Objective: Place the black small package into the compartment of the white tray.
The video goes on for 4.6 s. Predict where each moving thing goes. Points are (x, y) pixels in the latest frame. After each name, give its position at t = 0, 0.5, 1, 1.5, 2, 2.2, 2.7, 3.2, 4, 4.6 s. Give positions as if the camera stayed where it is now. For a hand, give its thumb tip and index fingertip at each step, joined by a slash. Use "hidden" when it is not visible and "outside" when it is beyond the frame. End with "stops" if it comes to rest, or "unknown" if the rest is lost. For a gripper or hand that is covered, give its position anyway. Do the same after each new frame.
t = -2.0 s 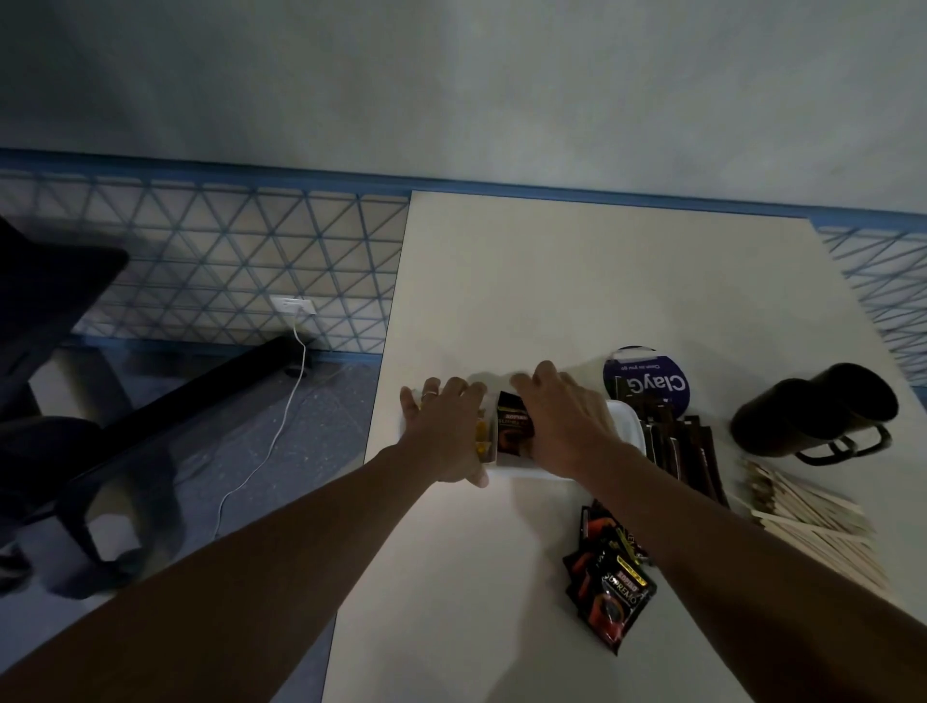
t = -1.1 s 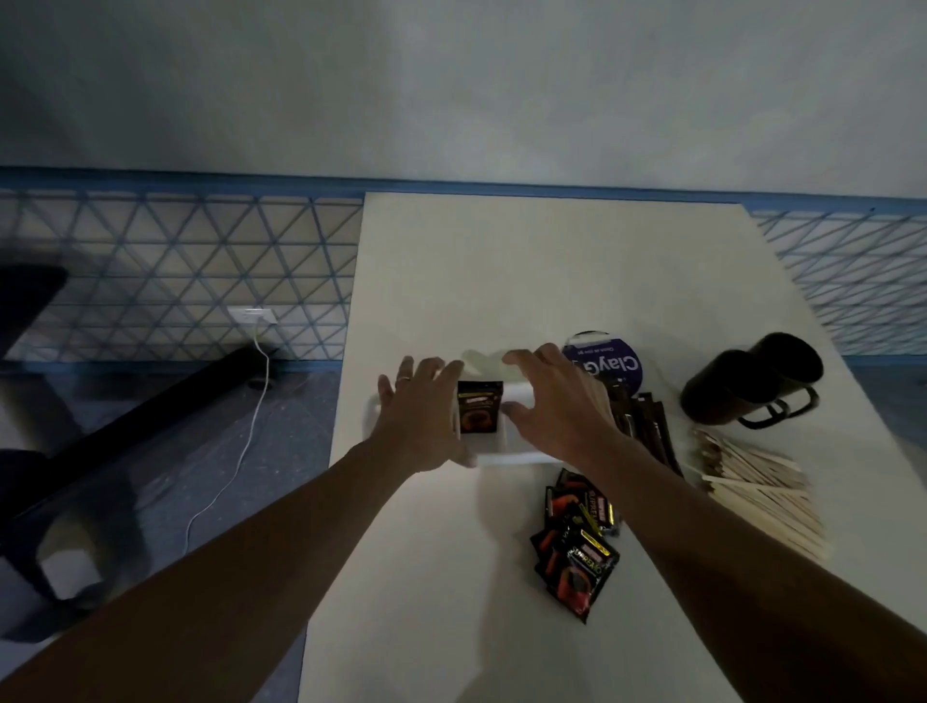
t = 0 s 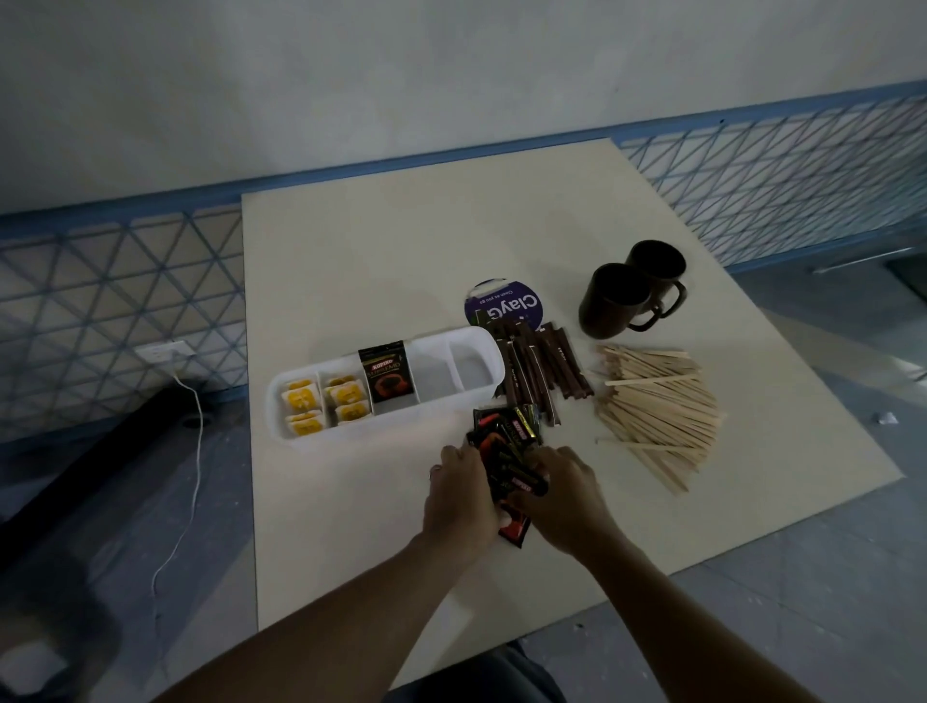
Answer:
bunch of small black packets: (507, 461) (506, 461) (457, 382) (410, 373) (383, 379) stops
left hand: (512, 512)/(480, 452) (498, 483)/(497, 461) (452, 387)/(453, 383) (389, 371)/(369, 351) (361, 434)/(321, 349) (357, 430)/(325, 353) (356, 431)/(328, 357) (358, 432)/(327, 357) (369, 431)/(333, 347) (492, 435)/(481, 411)
right hand: (512, 492)/(525, 454) (506, 459)/(498, 448) (480, 396)/(465, 410) (432, 374)/(434, 386) (414, 377)/(414, 380) (411, 378)/(402, 382) (410, 364)/(391, 357) (396, 399)/(380, 345) (399, 376)/(383, 326) (511, 384)/(510, 378)

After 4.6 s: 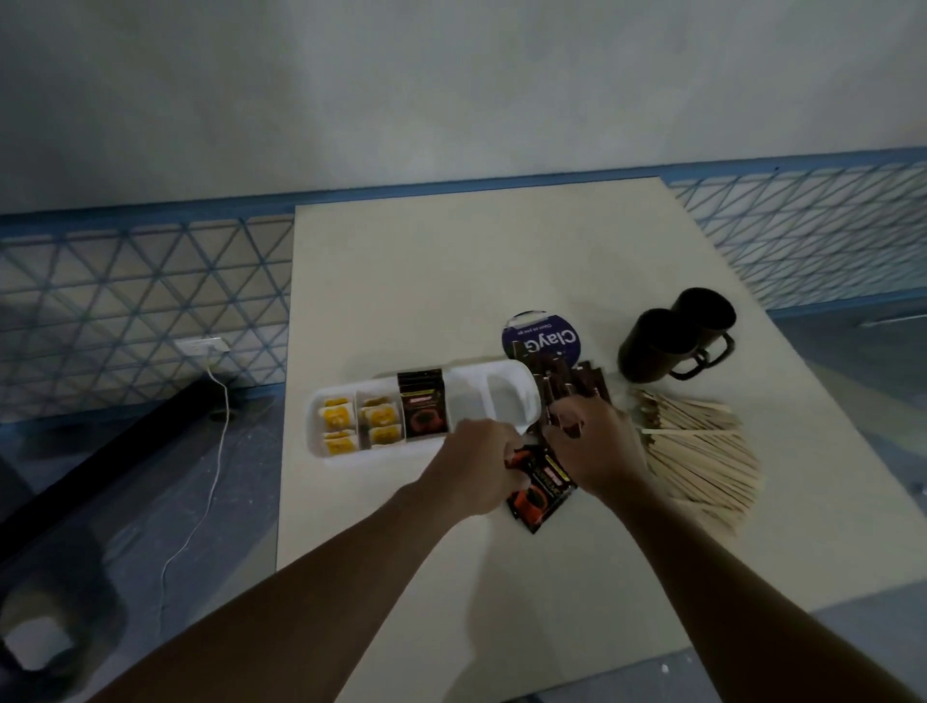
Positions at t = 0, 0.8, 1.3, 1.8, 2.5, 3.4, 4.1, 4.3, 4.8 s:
bunch of small black packets: (537, 487) (547, 485) (537, 478) (518, 411) (455, 403) (426, 387) (419, 405) stops
left hand: (526, 477)/(516, 449) (539, 508)/(526, 449) (537, 504)/(520, 486) (500, 418)/(507, 413) (455, 400)/(461, 398) (408, 384)/(389, 362) (398, 450)/(369, 374) stops
right hand: (549, 424)/(548, 418) (539, 490)/(556, 465) (538, 478)/(537, 465) (528, 423)/(519, 397) (475, 397)/(450, 348) (440, 384)/(442, 393) (446, 406)/(443, 412) (443, 403)/(437, 407) (435, 406)/(419, 356)

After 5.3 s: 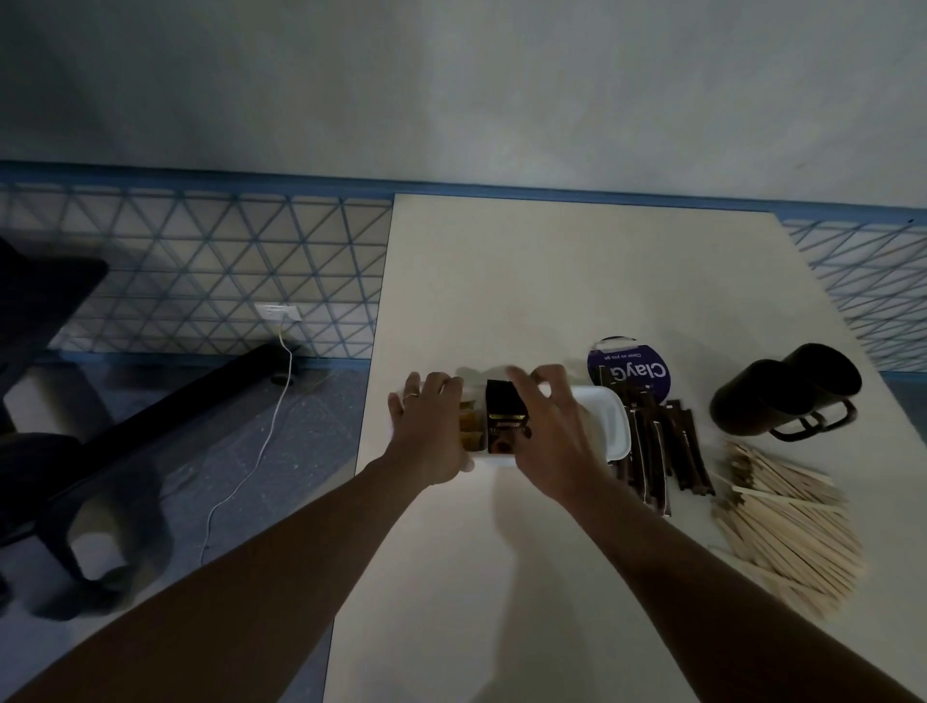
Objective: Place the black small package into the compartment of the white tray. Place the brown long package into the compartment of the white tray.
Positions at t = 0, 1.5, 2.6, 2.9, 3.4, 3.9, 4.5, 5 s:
bunch of long brown sachets: hidden hidden (620, 440) (620, 440) (612, 438) (640, 421) (634, 418) (621, 419)
bunch of long brown sachets: hidden hidden (679, 439) (676, 432) (675, 425) (698, 412) (721, 428) (736, 432)
left hand: (476, 460)/(458, 378) (521, 434)/(500, 365) (643, 422)/(607, 382) (629, 420)/(596, 380) (622, 405)/(604, 375) (679, 349)/(679, 358) (670, 443)/(656, 432) (678, 451)/(660, 439)
right hand: (522, 433)/(509, 374) (566, 400)/(585, 366) (672, 439)/(683, 436) (672, 440)/(676, 436) (673, 438)/(678, 431) (694, 405)/(693, 413) (729, 421)/(718, 429) (745, 433)/(731, 431)

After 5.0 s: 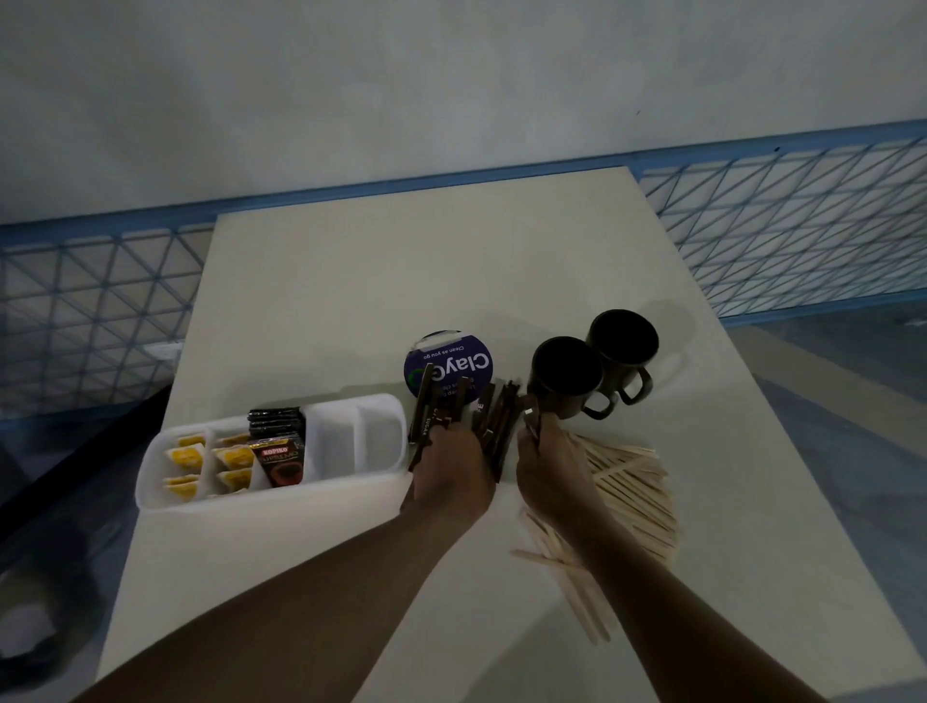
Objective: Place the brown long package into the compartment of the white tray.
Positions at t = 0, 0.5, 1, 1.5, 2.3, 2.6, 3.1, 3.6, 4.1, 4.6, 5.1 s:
bunch of long brown sachets: (442, 420) (437, 421) (328, 362) (308, 393) (314, 416) stops
bunch of long brown sachets: (527, 422) (509, 410) (408, 370) (350, 385) (322, 413) stops
bunch of long brown sachets: hidden hidden hidden hidden hidden hidden hidden (421, 429) (421, 429) (435, 426) (450, 407)
bunch of long brown sachets: hidden hidden hidden hidden hidden hidden hidden (479, 416) (491, 407) stops
left hand: (481, 450)/(469, 438) (482, 396)/(481, 407) (331, 348)/(344, 345) (311, 381)/(317, 375) (287, 373)/(285, 348) (291, 396)/(275, 365) (311, 393)/(308, 362) (406, 366)/(394, 329) (448, 405)/(422, 367) (457, 405)/(436, 378) (456, 389)/(448, 392)
right hand: (524, 424)/(518, 423) (500, 407)/(487, 411) (393, 364)/(374, 370) (330, 382)/(314, 377) (308, 410)/(319, 369) (331, 408)/(344, 375) (354, 403)/(356, 383) (481, 410)/(480, 423) (479, 417)/(489, 420) (491, 416)/(490, 419) (491, 419)/(496, 408)

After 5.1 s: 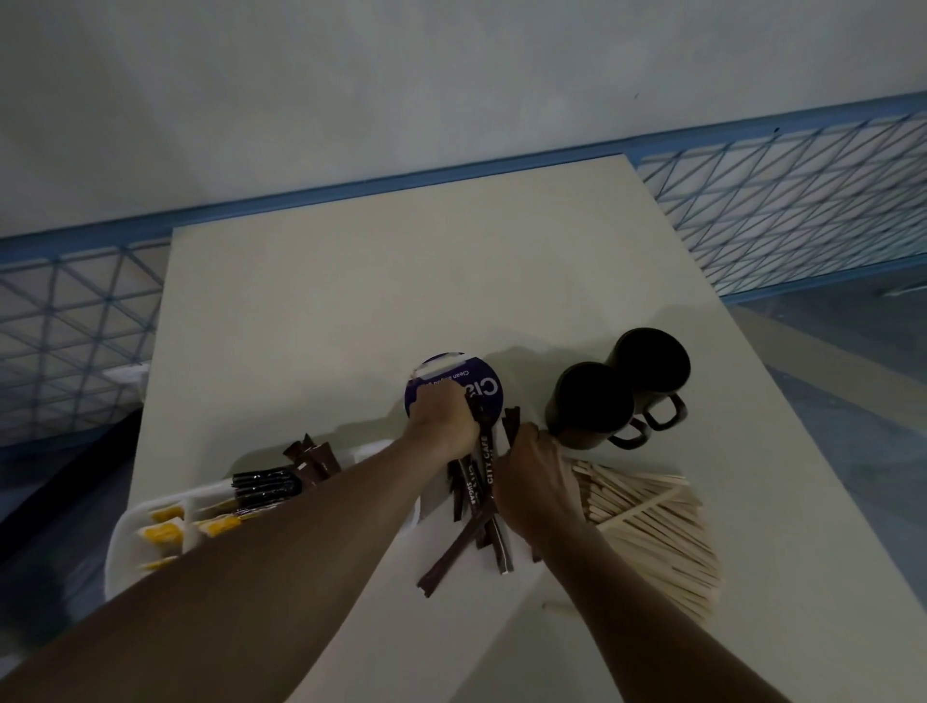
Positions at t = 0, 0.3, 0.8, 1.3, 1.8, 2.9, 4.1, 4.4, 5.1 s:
bunch of long brown sachets: (463, 449) (467, 395) (456, 353) (493, 479) (486, 520) (312, 448) (288, 512) (288, 512) (318, 492)
bunch of long brown sachets: (513, 436) (509, 424) (551, 398) (549, 476) (527, 514) (405, 426) (325, 474) (320, 481) (344, 480)
left hand: (466, 422)/(457, 426) (468, 387)/(468, 380) (455, 342)/(454, 347) (496, 485)/(488, 470) (483, 543)/(472, 518) (335, 414)/(349, 428) (249, 434)/(247, 428) (275, 475)/(264, 431) (303, 483)/(315, 433)
right hand: (506, 453)/(510, 439) (502, 427)/(498, 431) (533, 396)/(522, 397) (538, 479)/(536, 489) (535, 544)/(535, 530) (383, 425)/(367, 441) (304, 475)/(287, 481) (301, 492)/(309, 449) (337, 475)/(337, 445)

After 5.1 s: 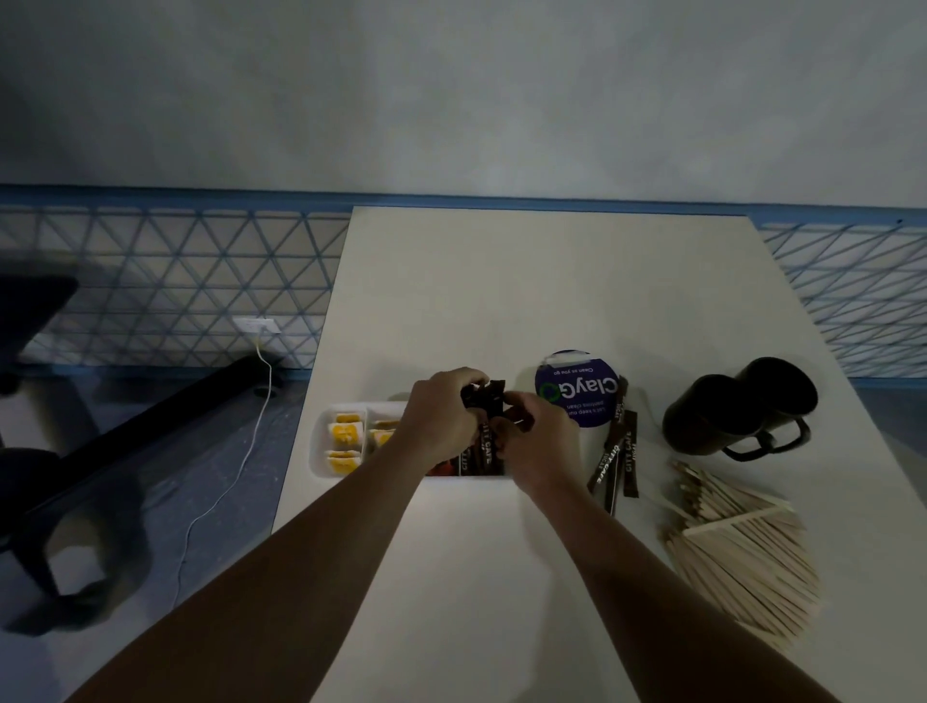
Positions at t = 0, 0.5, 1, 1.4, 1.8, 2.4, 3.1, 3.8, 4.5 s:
bunch of long brown sachets: (608, 470) (608, 470) (608, 470) (622, 476) (609, 481) (614, 499) (586, 444) (469, 412) (465, 424)
bunch of long brown sachets: (629, 442) (629, 442) (629, 442) (631, 439) (621, 432) (600, 399) (618, 373) (514, 413) (499, 418)
left hand: (480, 412)/(491, 377) (551, 356)/(542, 331) (629, 468)/(618, 453) (622, 467)/(602, 451) (608, 483)/(599, 486) (603, 493)/(604, 512) (589, 432)/(582, 432) (482, 408)/(481, 393) (465, 425)/(465, 424)
right hand: (502, 415)/(501, 393) (590, 402)/(589, 396) (645, 444)/(650, 444) (633, 448)/(634, 457) (621, 450)/(629, 460) (594, 415)/(606, 419) (601, 383)/(600, 397) (492, 430)/(489, 431) (510, 428)/(498, 425)

